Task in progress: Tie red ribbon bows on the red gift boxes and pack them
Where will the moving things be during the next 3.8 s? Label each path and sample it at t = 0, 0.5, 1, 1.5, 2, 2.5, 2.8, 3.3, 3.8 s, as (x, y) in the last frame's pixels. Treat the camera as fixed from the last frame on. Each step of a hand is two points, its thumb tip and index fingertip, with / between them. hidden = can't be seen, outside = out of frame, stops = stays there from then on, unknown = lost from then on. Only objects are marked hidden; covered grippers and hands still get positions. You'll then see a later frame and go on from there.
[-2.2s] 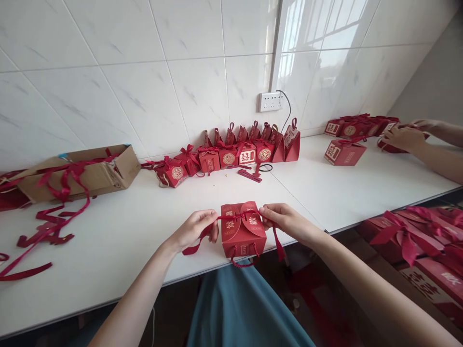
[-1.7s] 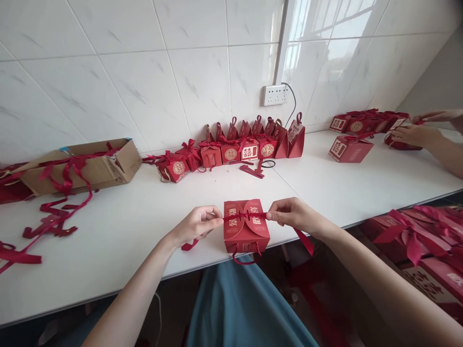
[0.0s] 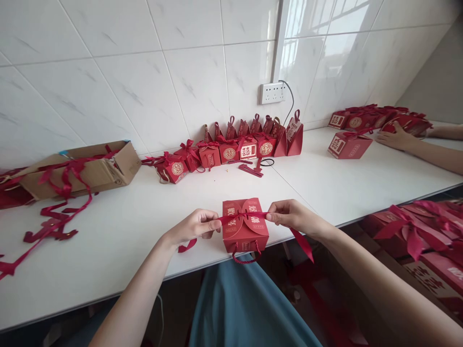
left hand: (224, 222)/(212, 232) (222, 220)/(217, 235) (220, 227)/(219, 228) (215, 215)/(219, 218) (227, 207)/(232, 211) (240, 195)/(242, 195) (241, 189)/(237, 192) (235, 210)/(238, 212) (237, 211)/(240, 215)
right hand: (265, 218)/(273, 224) (269, 208)/(268, 215) (245, 203)/(241, 206) (243, 203)/(242, 203) (237, 202)/(236, 197) (239, 206)/(239, 198) (238, 206)/(241, 194) (240, 205)/(243, 196) (240, 205)/(244, 205)

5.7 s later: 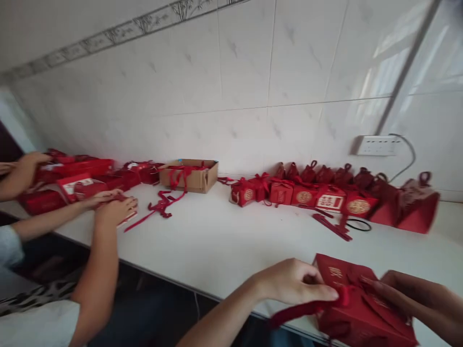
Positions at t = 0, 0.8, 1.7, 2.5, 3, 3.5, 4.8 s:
red gift box with ribbon and cord handles: (358, 304) (356, 312) (340, 309) (340, 316) (334, 326) (326, 312) (335, 311)
left hand: (335, 290)/(322, 299) (325, 285)/(302, 290) (318, 284)/(302, 295) (335, 268)/(347, 274) (321, 268)/(320, 272) (316, 282)/(326, 287) (329, 277)/(337, 284)
right hand: (365, 280)/(384, 304) (391, 304)/(423, 333) (348, 281)/(338, 285) (332, 278)/(323, 279) (325, 285)/(324, 288) (325, 279)/(337, 271) (337, 274)/(338, 277)

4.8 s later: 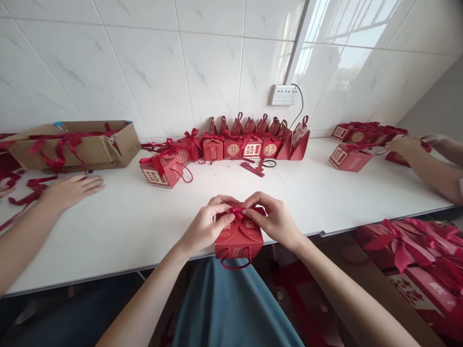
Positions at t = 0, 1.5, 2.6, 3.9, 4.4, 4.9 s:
left hand: (234, 213)/(242, 214) (228, 206)/(225, 226) (222, 216)/(216, 231) (213, 219)/(204, 232) (214, 221)/(204, 235) (211, 222)/(202, 234)
right hand: (241, 208)/(242, 209) (246, 215)/(238, 219) (244, 212)/(262, 235) (250, 214)/(262, 227) (244, 214)/(257, 230) (249, 213)/(257, 226)

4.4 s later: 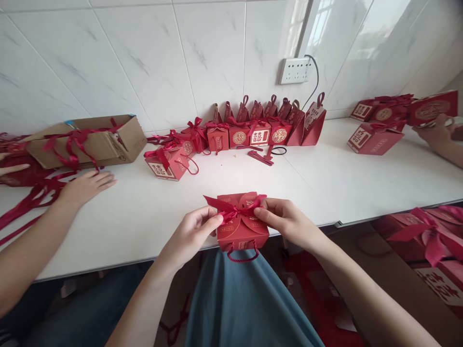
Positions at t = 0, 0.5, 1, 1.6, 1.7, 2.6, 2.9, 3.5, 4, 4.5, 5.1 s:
red gift box with ribbon and cord handles: (242, 222) (242, 220) (241, 220) (241, 222) (242, 223) (243, 223) (244, 223) (247, 210) (237, 214) (236, 219) (238, 215)
left hand: (223, 214)/(213, 229) (219, 216)/(211, 227) (215, 192)/(219, 195) (237, 191)/(234, 197) (237, 191)/(233, 199) (223, 212)/(211, 230) (223, 212)/(213, 229) (175, 204)/(190, 208) (220, 203)/(214, 192) (221, 222)/(212, 220) (217, 238)/(213, 262)
right hand: (254, 207)/(268, 223) (259, 206)/(268, 219) (259, 186)/(257, 196) (233, 189)/(239, 196) (233, 194)/(241, 198) (262, 205)/(273, 222) (267, 210)/(275, 227) (289, 200)/(294, 196) (277, 231)/(276, 194) (251, 269)/(259, 192) (244, 240)/(260, 188)

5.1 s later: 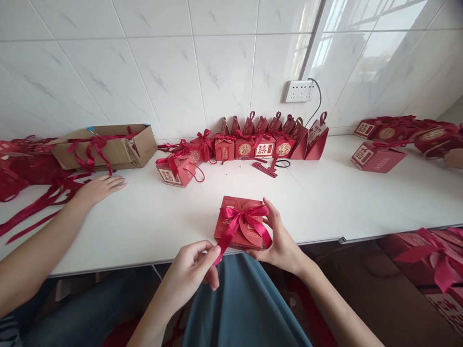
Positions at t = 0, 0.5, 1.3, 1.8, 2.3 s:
red gift box with ribbon and cord handles: (242, 224) (251, 231) (267, 246) (273, 236) hidden
left hand: (221, 244)/(215, 268) (224, 225)/(220, 222) (267, 287)/(292, 312) (242, 208)/(240, 212) (276, 244)/(286, 218)
right hand: (247, 249)/(264, 198) (256, 255)/(281, 203) (265, 270)/(314, 220) (280, 260)/(322, 215) unknown

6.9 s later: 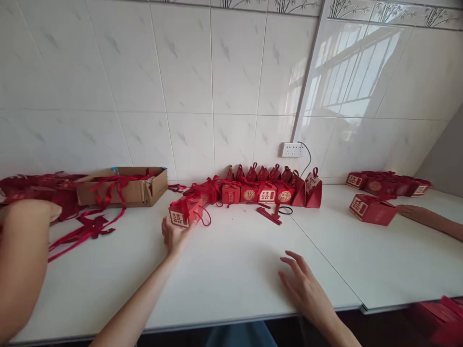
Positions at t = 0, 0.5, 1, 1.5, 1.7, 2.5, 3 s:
red gift box with ribbon bow and white label: (186, 211) (208, 229) (250, 267) (253, 269) (252, 269) (254, 272) (254, 273)
left hand: (193, 219)/(168, 211) (207, 235)/(193, 220) (217, 256)/(222, 247) (225, 261)/(214, 278) (176, 253)/(163, 270) (245, 250)/(245, 252) (248, 254)/(247, 257)
right hand: (284, 270)/(281, 261) (289, 268)/(285, 270) (282, 242)/(277, 262) (275, 235)/(279, 249) (316, 230)/(320, 241) (257, 247)/(248, 251) (256, 253)/(257, 255)

